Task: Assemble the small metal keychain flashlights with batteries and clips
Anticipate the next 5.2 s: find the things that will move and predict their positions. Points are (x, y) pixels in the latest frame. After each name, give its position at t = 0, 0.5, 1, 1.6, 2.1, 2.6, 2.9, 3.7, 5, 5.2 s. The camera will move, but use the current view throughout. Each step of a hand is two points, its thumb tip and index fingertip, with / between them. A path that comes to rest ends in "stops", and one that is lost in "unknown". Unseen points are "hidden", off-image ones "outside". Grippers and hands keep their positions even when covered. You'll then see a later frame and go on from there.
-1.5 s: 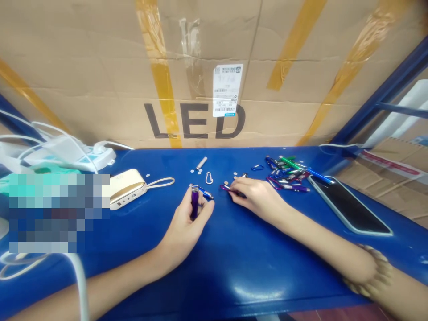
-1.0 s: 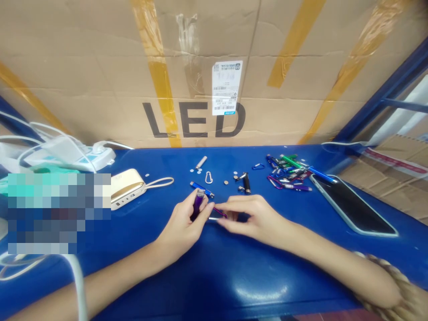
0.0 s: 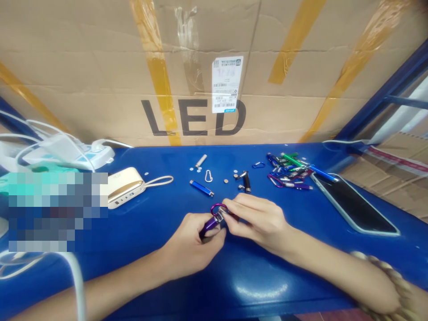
purple metal flashlight: (210, 225) (206, 217) (226, 190) hidden hidden hidden hidden hidden hidden hidden
purple carabiner clip: (219, 210) (224, 212) (244, 183) hidden hidden hidden hidden hidden hidden hidden
blue metal flashlight: (201, 188) (201, 188) (201, 188) (204, 193) (207, 210) (210, 203) (198, 211) (191, 211) (205, 213) (203, 211)
blue carabiner clip: (258, 165) (258, 165) (258, 165) (258, 165) (258, 165) hidden hidden (260, 163) (238, 220) (234, 224)
left hand: (224, 230)/(205, 237) (213, 220)/(201, 228) (216, 213)/(212, 185) (207, 193)/(210, 192) (213, 197)/(217, 193) (209, 189)/(206, 188) (206, 189)/(209, 192) (201, 186)/(208, 188) (229, 208)/(214, 215) (227, 207)/(211, 215)
right hand: (225, 216)/(218, 211) (228, 225)/(212, 200) (242, 187)/(233, 183) (236, 180)/(230, 173) (229, 190)/(226, 190) (236, 179)/(230, 180) (248, 171)/(243, 167) (260, 167)/(254, 160) (227, 213)/(223, 216) (228, 215)/(219, 221)

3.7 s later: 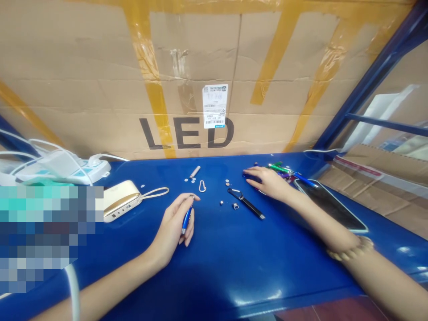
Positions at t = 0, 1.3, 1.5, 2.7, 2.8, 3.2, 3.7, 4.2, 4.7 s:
blue metal flashlight: (187, 218) (199, 219) (197, 217) (204, 235) (203, 235) (198, 222) (203, 221) (239, 179) hidden
blue carabiner clip: (249, 173) (226, 222) (222, 226) (212, 216) (209, 219) (218, 212) (221, 207) (253, 165) hidden
left hand: (195, 195)/(202, 198) (220, 214)/(208, 222) (218, 213)/(205, 222) (220, 242)/(202, 244) (219, 240)/(199, 243) (209, 224)/(204, 229) (210, 227)/(209, 215) (211, 209)/(199, 205) (206, 207)/(199, 204)
right hand: (249, 177)/(244, 170) (218, 218)/(215, 221) (219, 220)/(212, 226) (219, 219)/(212, 214) (217, 227)/(209, 220) (219, 221)/(205, 201) (218, 212)/(202, 203) (249, 166)/(237, 166) (273, 174)/(274, 174)

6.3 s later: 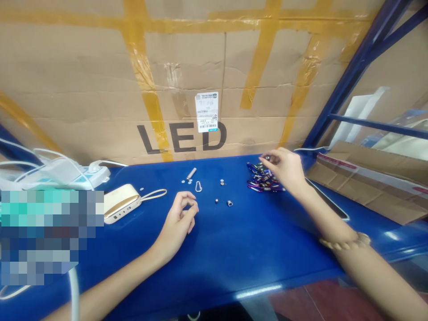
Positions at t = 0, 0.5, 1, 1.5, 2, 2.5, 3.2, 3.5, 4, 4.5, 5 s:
silver metal flashlight: (191, 173) (191, 173) (191, 173) (192, 169) (202, 193) (204, 204) (203, 202) (196, 191) (194, 190) (181, 188) (202, 201)
silver button battery: (217, 201) (217, 201) (217, 201) (217, 201) (217, 201) (217, 201) (217, 201) (217, 201) (217, 201) (214, 197) (211, 193)
silver button battery: (222, 184) (222, 184) (222, 184) (220, 188) (216, 194) (213, 201) hidden hidden hidden hidden hidden
left hand: (198, 201)/(196, 200) (194, 202)/(194, 198) (194, 177)/(194, 173) (196, 170)/(195, 168) (205, 201)/(208, 194) (213, 207)/(218, 202) (209, 206)/(214, 200) (203, 194)/(203, 189) (202, 190)/(202, 189) (184, 181)/(187, 183) (210, 201)/(214, 199)
right hand: (261, 159)/(261, 160) (224, 210)/(220, 200) (230, 190)/(225, 186) (225, 189)/(224, 189) (220, 196)/(217, 195) (220, 203)/(214, 202) (217, 204)/(212, 201) (223, 194)/(221, 186) (227, 183)/(223, 175) (211, 182)/(208, 179) (214, 195)/(210, 188)

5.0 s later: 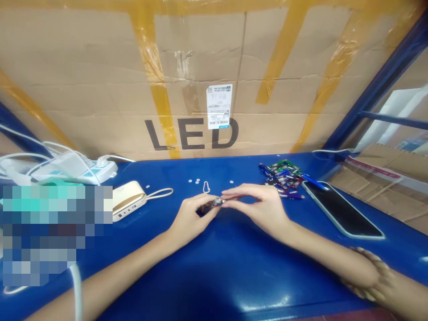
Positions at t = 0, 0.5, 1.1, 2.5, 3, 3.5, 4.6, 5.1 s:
silver metal flashlight: (211, 205) (214, 215) (219, 211) (222, 213) (225, 217) (224, 217) (229, 219) (225, 215)
silver flashlight end cap: (257, 186) (257, 186) (257, 186) (257, 186) (257, 186) (257, 186) (239, 208) (241, 210)
left hand: (220, 206)/(224, 204) (222, 215)/(230, 218) (218, 214)/(226, 205) (224, 218)/(230, 211) (226, 219)/(235, 217) (226, 221)/(234, 210) (227, 221)/(236, 216) (225, 217)/(232, 213)
right hand: (225, 201)/(221, 193) (220, 218)/(219, 205) (261, 191)/(255, 189) (283, 188)/(281, 188) (234, 213)/(228, 210) (229, 221)/(234, 215) (238, 214)/(237, 212) (242, 216)/(240, 220)

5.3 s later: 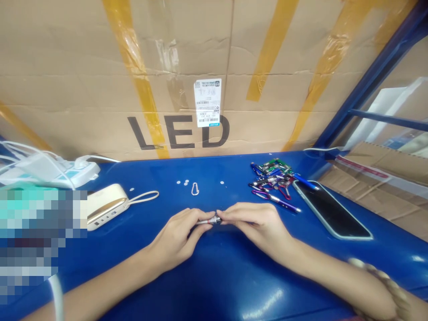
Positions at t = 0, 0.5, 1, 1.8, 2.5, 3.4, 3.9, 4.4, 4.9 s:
silver metal flashlight: (209, 220) (215, 234) (215, 231) (175, 193) (191, 214) (185, 208) (191, 215) (185, 204) (178, 198)
silver carabiner clip: (195, 189) (195, 189) (195, 189) (200, 199) (205, 212) (205, 216) (211, 225) (208, 206) (201, 201)
silver flashlight end cap: (218, 218) (222, 234) (221, 230) (179, 185) (193, 204) (186, 198) (193, 207) (183, 194) (175, 188)
blue flashlight with clip: (306, 182) (306, 182) (306, 182) (306, 182) (306, 182) (306, 182) (306, 182) (306, 182) (292, 175)
left hand: (208, 223)/(216, 220) (212, 239)/(217, 241) (211, 231)/(218, 235) (177, 188)/(183, 202) (206, 216)/(198, 220) (198, 208)/(190, 214) (203, 215)/(195, 222) (202, 204)/(193, 211) (194, 198)/(185, 204)
right hand: (226, 220)/(216, 226) (225, 232)/(228, 244) (216, 228)/(220, 244) (207, 204)/(210, 204) (210, 205)/(202, 204) (204, 223)/(199, 220) (203, 227)/(208, 237) (206, 213)/(203, 212) (286, 175)/(289, 172)

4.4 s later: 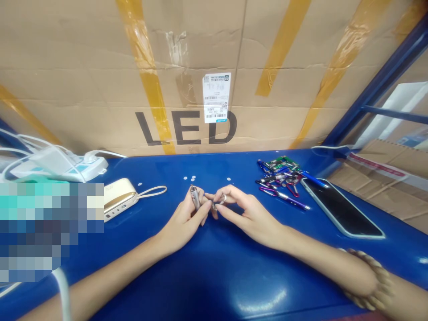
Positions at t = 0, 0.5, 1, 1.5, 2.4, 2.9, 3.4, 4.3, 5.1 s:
silver metal flashlight: (195, 198) (188, 193) (186, 192) (194, 200) (203, 211) (211, 212) (214, 205) hidden hidden
silver carabiner clip: (220, 200) (211, 195) (211, 196) (215, 209) (217, 215) (216, 205) (219, 205) hidden hidden
silver flashlight end cap: (193, 189) (185, 183) (183, 182) (193, 190) (205, 206) (215, 208) hidden hidden hidden
blue flashlight with clip: (314, 180) (302, 172) hidden hidden hidden hidden hidden hidden hidden
pile of colorful keychain flashlights: (280, 178) (280, 178) (280, 178) (280, 178) (280, 178) (280, 178) (280, 178) (276, 190) (295, 183)
left hand: (212, 199)/(202, 205) (204, 193)/(195, 198) (204, 192)/(193, 198) (207, 200)/(198, 207) (212, 211)/(208, 218) (216, 216)/(212, 225) (216, 206)/(214, 213) (263, 219)/(252, 169) (311, 231)/(308, 185)
right hand: (217, 207)/(214, 206) (295, 172)/(298, 169) (280, 152)/(286, 155) (218, 216)/(209, 205) (216, 218)/(219, 224) (221, 210)/(215, 209) (253, 176)/(256, 148) (257, 160)/(257, 153) (293, 147)/(287, 150)

